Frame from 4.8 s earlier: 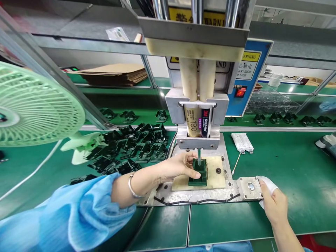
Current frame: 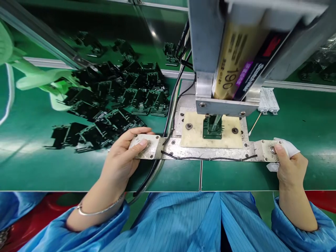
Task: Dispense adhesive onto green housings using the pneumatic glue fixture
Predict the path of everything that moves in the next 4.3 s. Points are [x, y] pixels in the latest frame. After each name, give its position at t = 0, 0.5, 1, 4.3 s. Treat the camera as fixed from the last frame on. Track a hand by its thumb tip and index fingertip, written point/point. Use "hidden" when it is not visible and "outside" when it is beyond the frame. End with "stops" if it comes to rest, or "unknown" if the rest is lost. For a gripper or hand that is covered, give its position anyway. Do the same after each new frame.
green plastic housing: [213, 127] [213, 127] [209, 142] hidden
white wiping cloth: [286, 150] [285, 151] [284, 151] [279, 153]
left hand: [151, 138]/[148, 130] [186, 139]/[178, 109] [221, 140]/[212, 132] [201, 139]/[197, 121]

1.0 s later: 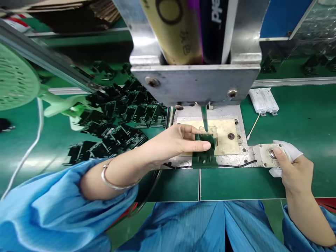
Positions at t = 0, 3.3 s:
left hand: [212, 149]/[206, 140] [190, 150]/[189, 131]

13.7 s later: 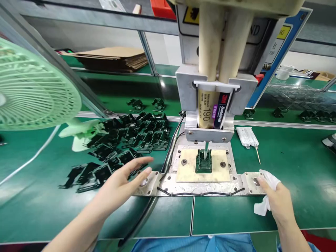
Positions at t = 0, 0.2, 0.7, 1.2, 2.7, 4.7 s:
green plastic housing: [204, 162] [204, 162] [204, 162] [204, 162] [204, 162] [202, 183]
left hand: [156, 167]/[155, 160] [151, 172]/[152, 168] [149, 171]/[150, 168] [150, 171]/[150, 168] [150, 171]/[149, 169] [206, 168]/[207, 176]

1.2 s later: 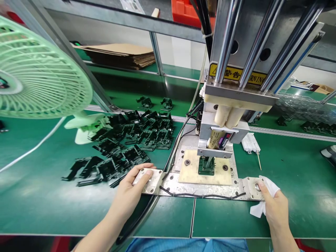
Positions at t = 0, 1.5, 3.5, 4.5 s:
green plastic housing: [206, 166] [206, 166] [206, 184] [204, 236]
white wiping cloth: [268, 190] [269, 192] [268, 193] [275, 251]
left hand: [154, 169]/[152, 167] [153, 169]/[151, 167] [212, 169]/[210, 178] outside/[202, 217]
right hand: [258, 181]/[259, 182] [259, 181]/[260, 181] [259, 182]/[260, 182] outside/[258, 244]

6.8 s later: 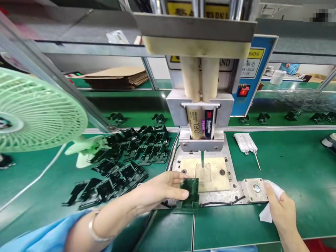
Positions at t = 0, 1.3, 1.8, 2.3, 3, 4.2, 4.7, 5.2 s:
green plastic housing: [188, 195] [203, 172] stops
white wiping cloth: [273, 196] [264, 188] [264, 188] [268, 191] [272, 193] stops
right hand: [263, 185]/[263, 192] [255, 179]/[256, 177] [255, 179]/[255, 177] [257, 181]/[259, 182] [258, 183]/[265, 191] [259, 182]/[264, 185] stops

